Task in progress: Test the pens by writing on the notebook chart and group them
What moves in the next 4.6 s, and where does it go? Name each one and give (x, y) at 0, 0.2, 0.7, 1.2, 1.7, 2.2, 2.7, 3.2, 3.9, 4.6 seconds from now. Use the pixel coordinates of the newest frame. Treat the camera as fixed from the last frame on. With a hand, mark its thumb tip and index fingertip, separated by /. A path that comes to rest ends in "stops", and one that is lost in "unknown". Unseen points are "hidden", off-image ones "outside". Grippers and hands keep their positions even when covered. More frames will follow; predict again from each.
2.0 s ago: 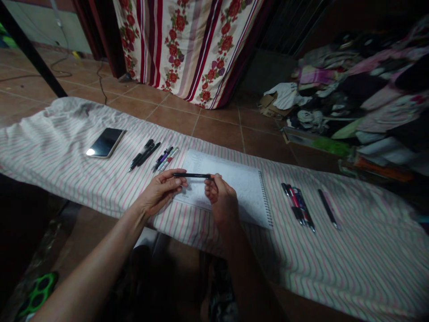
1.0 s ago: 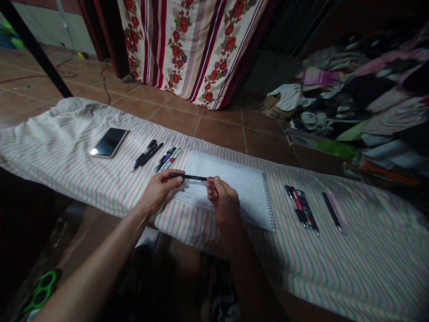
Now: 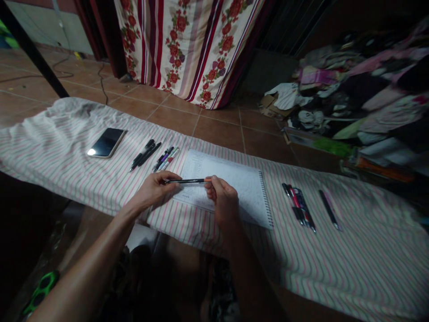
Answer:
black pen barrel: (186, 182) (185, 184) (186, 182) (190, 183) (190, 184) (191, 184) stops
left hand: (180, 185)/(182, 181) (183, 189)/(185, 185) (182, 188)/(187, 182) (185, 190)/(191, 182) (183, 192)/(189, 188) (183, 192)/(190, 187) (183, 195)/(190, 190) (189, 192)/(195, 183) (190, 190)/(192, 188) (190, 192)/(191, 190)
right hand: (212, 175)/(206, 180) (209, 176)/(204, 180) (205, 177)/(199, 181) (204, 179)/(198, 182) (203, 179)/(198, 183) (203, 178)/(199, 182) (205, 180)/(200, 185) (208, 177)/(203, 184) (207, 179)/(207, 175) (205, 184)/(205, 177)

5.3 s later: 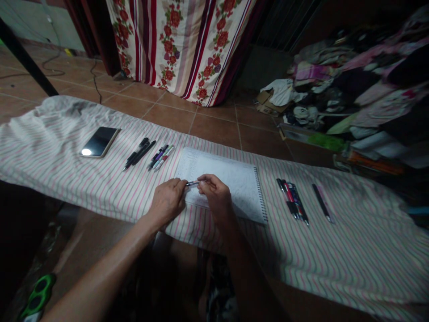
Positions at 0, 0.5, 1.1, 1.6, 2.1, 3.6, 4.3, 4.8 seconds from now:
black pen barrel: (188, 184) (189, 185) (191, 186) (190, 186) (189, 185) (182, 181) (175, 195) (179, 196)
copper pen end cap: (197, 182) (198, 184) (200, 186) (200, 184) (199, 182) (217, 181) (203, 191) (224, 183)
right hand: (200, 182)/(198, 181) (202, 180)/(202, 182) (203, 179)/(204, 183) (204, 177)/(204, 182) (205, 181)/(207, 177) (221, 176)/(217, 175) (203, 181)/(202, 178) (218, 185)/(220, 179)

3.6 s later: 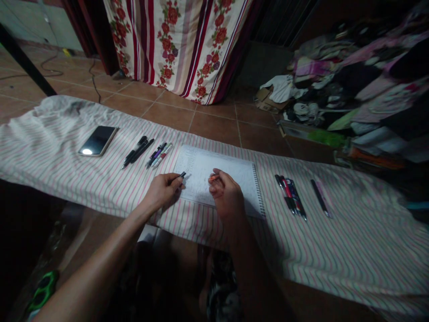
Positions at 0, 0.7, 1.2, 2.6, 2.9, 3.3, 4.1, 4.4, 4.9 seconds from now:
black pen barrel: (180, 178) (173, 191) (178, 193) (194, 195) (193, 195) (192, 195) stops
copper pen end cap: (214, 177) (201, 188) (221, 179) hidden hidden hidden hidden hidden hidden
left hand: (183, 179)/(185, 184) (179, 181)/(186, 185) (184, 184)/(189, 188) (199, 197)/(197, 205) (197, 198)/(194, 206) (196, 198)/(193, 206) (194, 198)/(192, 207) stops
right hand: (218, 172)/(214, 171) (200, 177)/(200, 174) (216, 181)/(218, 176) (203, 189)/(199, 190) (203, 188)/(200, 189) (202, 188)/(199, 190) (206, 186)/(204, 188) (207, 185)/(205, 187) (209, 184)/(207, 186)

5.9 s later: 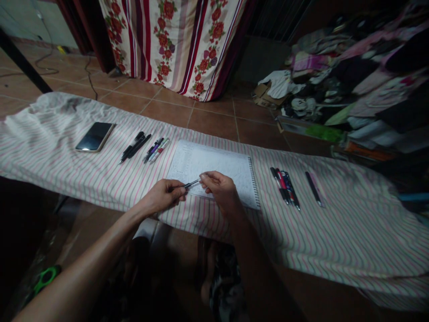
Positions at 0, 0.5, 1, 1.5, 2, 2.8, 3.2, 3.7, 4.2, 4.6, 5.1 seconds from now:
black pen barrel: (184, 187) (184, 186) (183, 186) (181, 186) (178, 184) (188, 180) (191, 182) (186, 183) (180, 186) (170, 182) (162, 177)
thin pen ink refill: (194, 182) (195, 182) (196, 181) (198, 179) (202, 176) (209, 171) (213, 171) (215, 171) (214, 170) (210, 172) (205, 172)
left hand: (187, 191)/(186, 197) (187, 191)/(185, 197) (186, 190)/(184, 198) (185, 190)/(183, 197) (180, 187)/(180, 193) (187, 182)/(192, 179) (186, 186)/(198, 179) (183, 183)/(185, 177) (181, 179)/(175, 181) (173, 177)/(166, 177) (164, 173)/(164, 168)
right hand: (200, 176)/(201, 178) (203, 174)/(203, 177) (207, 173)/(207, 176) (212, 170)/(211, 174) (217, 169)/(216, 172) (225, 166)/(224, 170) (230, 167)/(228, 171) (233, 167)/(231, 171) (231, 167)/(228, 170) (228, 168)/(225, 171) (222, 167)/(219, 170)

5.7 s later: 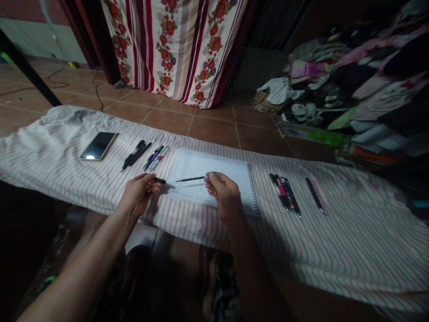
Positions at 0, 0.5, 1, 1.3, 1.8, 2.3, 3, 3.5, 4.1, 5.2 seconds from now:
black pen barrel: (155, 180) (158, 180) (163, 180) (164, 180) (165, 180) (164, 178) (164, 178) (165, 177) (166, 178) (171, 179)
left hand: (157, 176)/(155, 174) (158, 178)/(157, 177) (162, 179)/(160, 178) (162, 180)/(161, 178) (163, 179)/(160, 179) (162, 177)/(158, 177) (162, 178)/(158, 178) (163, 177)/(161, 178) (164, 177)/(161, 177) (170, 178)/(166, 178)
right hand: (209, 173)/(207, 176) (207, 170)/(205, 174) (206, 171)/(205, 174) (208, 170)/(207, 173) (205, 172)/(205, 174) (205, 172)/(205, 173) (204, 173)/(204, 173) (201, 175)/(201, 173) (201, 175)/(204, 175) (196, 176)/(198, 184)

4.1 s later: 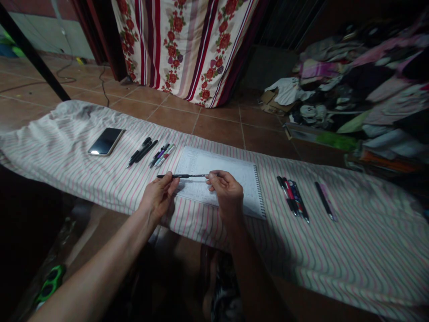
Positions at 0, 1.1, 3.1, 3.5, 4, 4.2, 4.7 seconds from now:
black pen barrel: (173, 176) (178, 177) (182, 179) stops
left hand: (170, 175)/(168, 176) (176, 177)/(173, 177) (182, 176)/(176, 180) stops
right hand: (209, 175)/(211, 175) (203, 175)/(204, 183) (201, 182)/(200, 187) (200, 182)/(198, 189) (202, 179)/(201, 188) (202, 180)/(204, 182) (201, 181)/(201, 181)

